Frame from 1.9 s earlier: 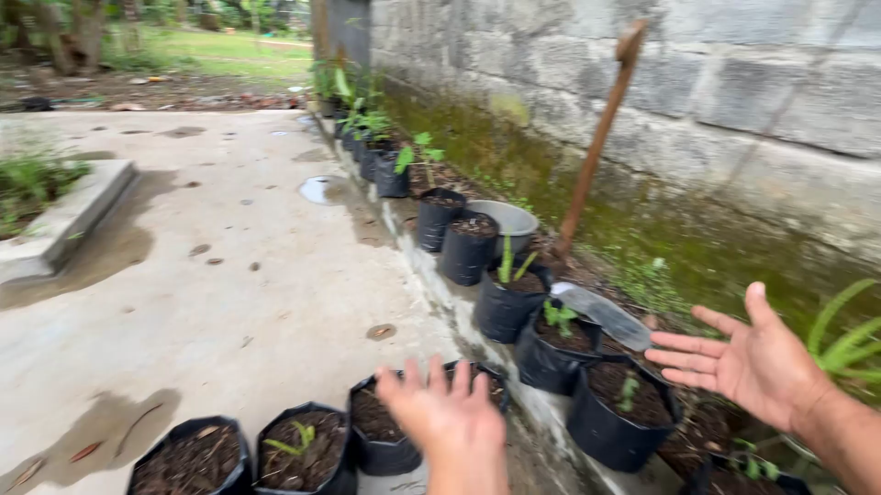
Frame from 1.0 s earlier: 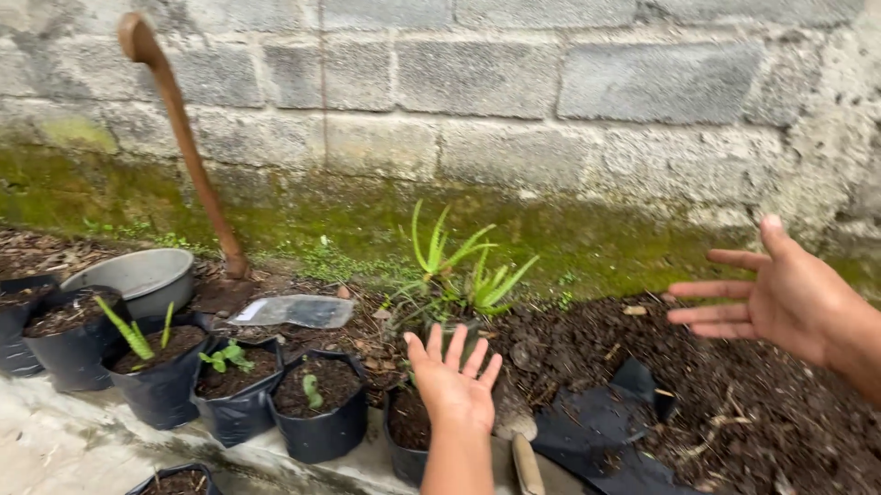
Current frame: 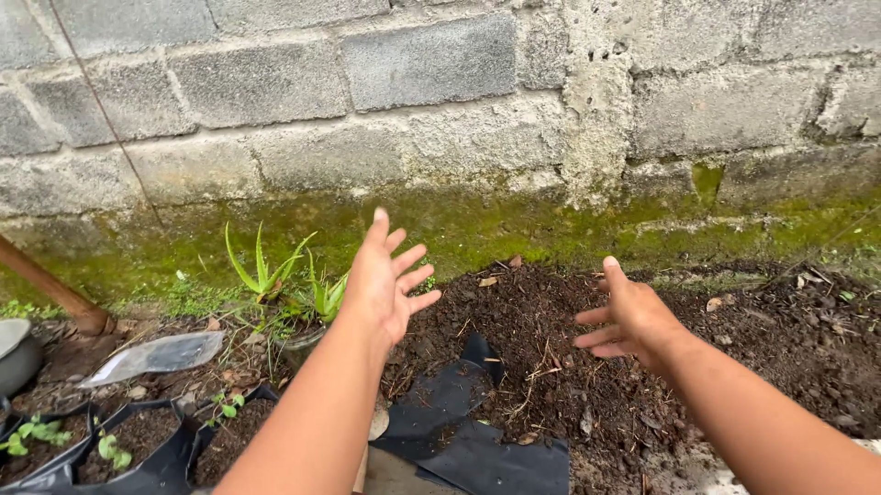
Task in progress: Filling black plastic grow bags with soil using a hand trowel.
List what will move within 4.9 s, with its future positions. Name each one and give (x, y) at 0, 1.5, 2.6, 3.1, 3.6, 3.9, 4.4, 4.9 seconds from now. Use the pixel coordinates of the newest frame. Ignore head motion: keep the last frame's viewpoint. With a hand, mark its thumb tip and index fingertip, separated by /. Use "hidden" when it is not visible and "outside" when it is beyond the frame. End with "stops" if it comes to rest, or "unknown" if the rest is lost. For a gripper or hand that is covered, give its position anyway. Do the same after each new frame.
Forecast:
black plastic grow bag: hidden (455, 389) (504, 312) (589, 269) (512, 304) (488, 323) (470, 338) (464, 327)
black plastic grow bag: hidden hidden (404, 286) (371, 309) (352, 342) stops
left hand: (381, 211)/(401, 230) (387, 288)/(374, 267) (448, 304)/(445, 298) (384, 313)/(374, 304) (477, 290)/(464, 286) (493, 299)/(468, 293) (472, 292)/(460, 281) (471, 302)/(456, 278)
right hand: (610, 262)/(600, 284) (483, 390)/(481, 393) (519, 268)/(525, 276) (611, 229)/(617, 235) (509, 253)/(525, 265) (481, 266)/(492, 281) (477, 281)/(474, 283) (481, 268)/(482, 277)

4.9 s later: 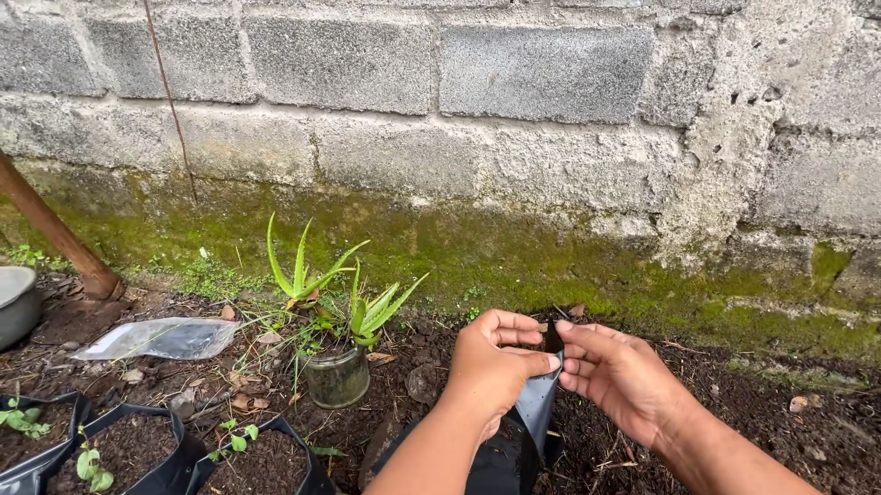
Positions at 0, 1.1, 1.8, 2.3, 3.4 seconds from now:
black plastic grow bag: (538, 392) (550, 394) (541, 383) (538, 348) (550, 336)
left hand: (553, 364)/(536, 330) (538, 335)/(536, 338) (491, 340)/(508, 344) (477, 345)/(476, 294) (480, 332)/(455, 315)
right hand: (569, 325)/(567, 335) (555, 360)/(552, 349) (570, 355)/(583, 349) (589, 383)/(572, 323) (628, 307)/(600, 304)

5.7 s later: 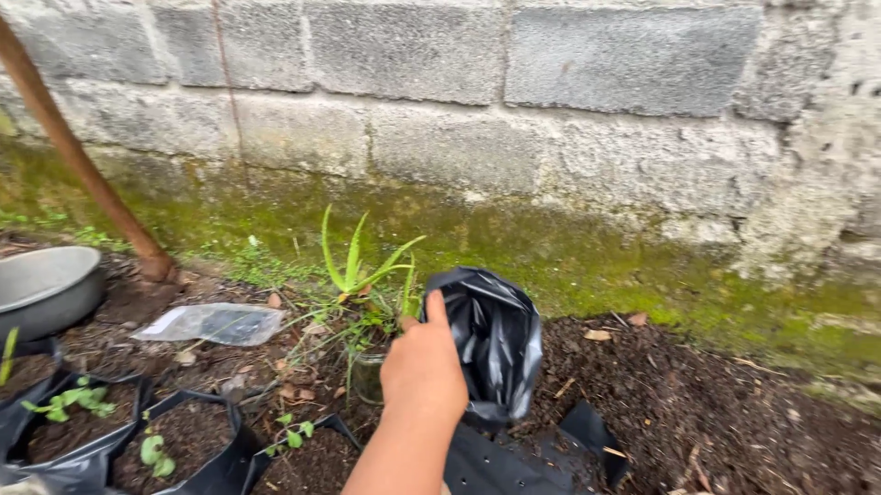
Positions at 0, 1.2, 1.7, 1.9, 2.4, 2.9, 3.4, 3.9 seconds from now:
hand trowel with wooden handle: hidden hidden hidden hidden outside (818, 421) (846, 417) outside
black plastic grow bag: (485, 344) (644, 373) (639, 406) (624, 412) (623, 444) (658, 465) (658, 487) (693, 480)
left hand: (438, 377)/(429, 292) (595, 388)/(563, 300) (584, 398)/(575, 332) (572, 407)/(567, 335) (582, 428)/(578, 363) (605, 462)/(599, 453) (654, 473)/(646, 450) (689, 440)/(640, 357)

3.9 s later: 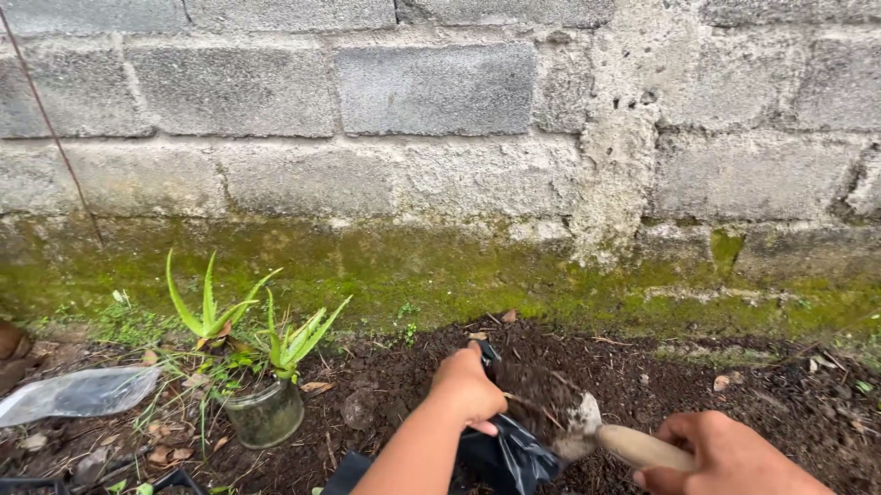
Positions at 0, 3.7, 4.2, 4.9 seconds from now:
hand trowel with wooden handle: (595, 433) (661, 417) (629, 447) (625, 494)
black plastic grow bag: (507, 440) (490, 472) (488, 481) (482, 470)
left hand: (497, 406)/(466, 343) outside/(443, 459) outside (430, 488)/(435, 453)
right hand: (643, 476)/(661, 467) (702, 464)/(712, 435) (709, 488)/(680, 449) outside/(762, 477)

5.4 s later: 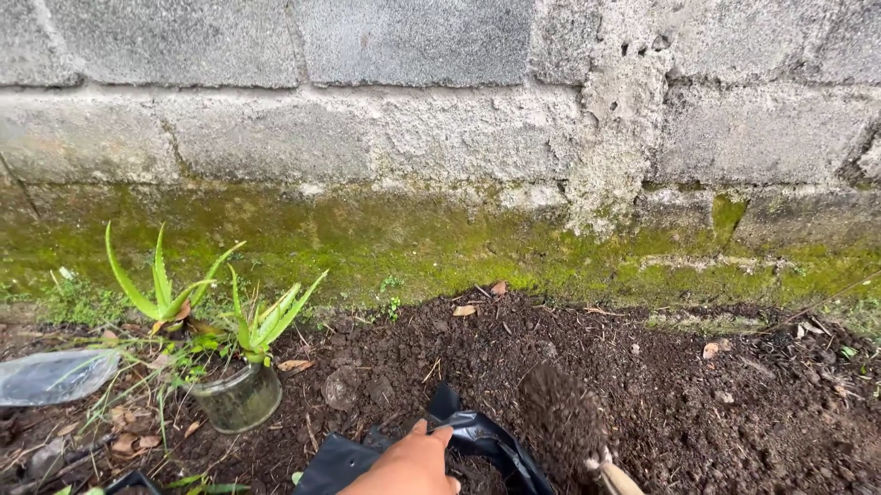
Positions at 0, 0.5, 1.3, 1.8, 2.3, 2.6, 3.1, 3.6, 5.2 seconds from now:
hand trowel with wooden handle: hidden hidden (661, 443) outside (493, 473) (572, 435) (606, 428) (617, 445) hidden
black plastic grow bag: (489, 456) (498, 464) (500, 490) (493, 474) (501, 486) (486, 493) (484, 485) (492, 478) (484, 476)
left hand: (451, 492)/(443, 430) (461, 474)/(453, 412) (470, 490)/(464, 466) outside/(434, 449) outside/(436, 463) outside/(438, 475) (434, 464)/(409, 486) (431, 472)/(410, 485) (441, 490)/outside

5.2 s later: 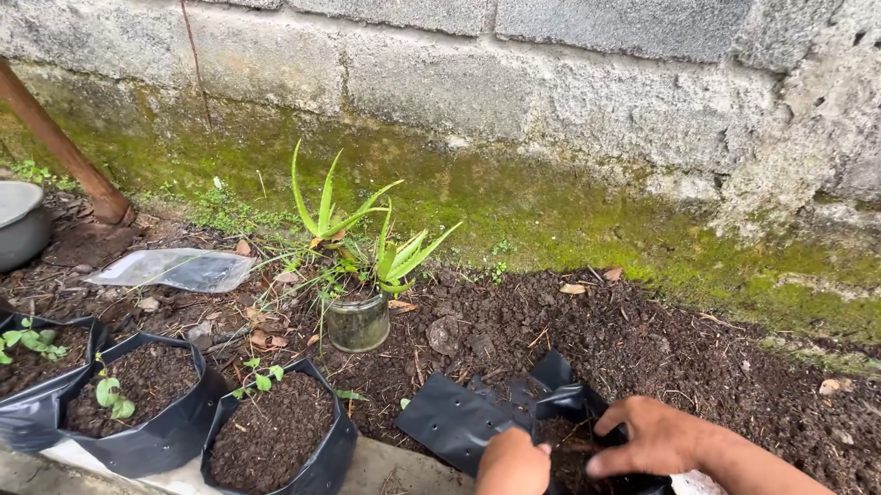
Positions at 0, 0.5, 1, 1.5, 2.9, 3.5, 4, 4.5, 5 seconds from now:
black plastic grow bag: (592, 447) (591, 445) (671, 423) (670, 434) hidden hidden hidden hidden hidden
black plastic grow bag: (458, 424) (458, 424) hidden hidden (542, 381) (511, 290) (495, 312) (447, 303) (544, 254)
black plastic grow bag: hidden hidden hidden hidden (659, 328) (633, 351) (788, 202) (548, 379) hidden
left hand: (543, 449)/(521, 456) (512, 400)/(508, 435) unknown
right hand: (605, 469)/(603, 433) (622, 436)/(631, 432) (702, 401)/(710, 396) (701, 425)/(703, 422) (685, 284)/(697, 273) (692, 298)/(695, 311) outside (579, 337)/(583, 335) (703, 227)/(659, 211)

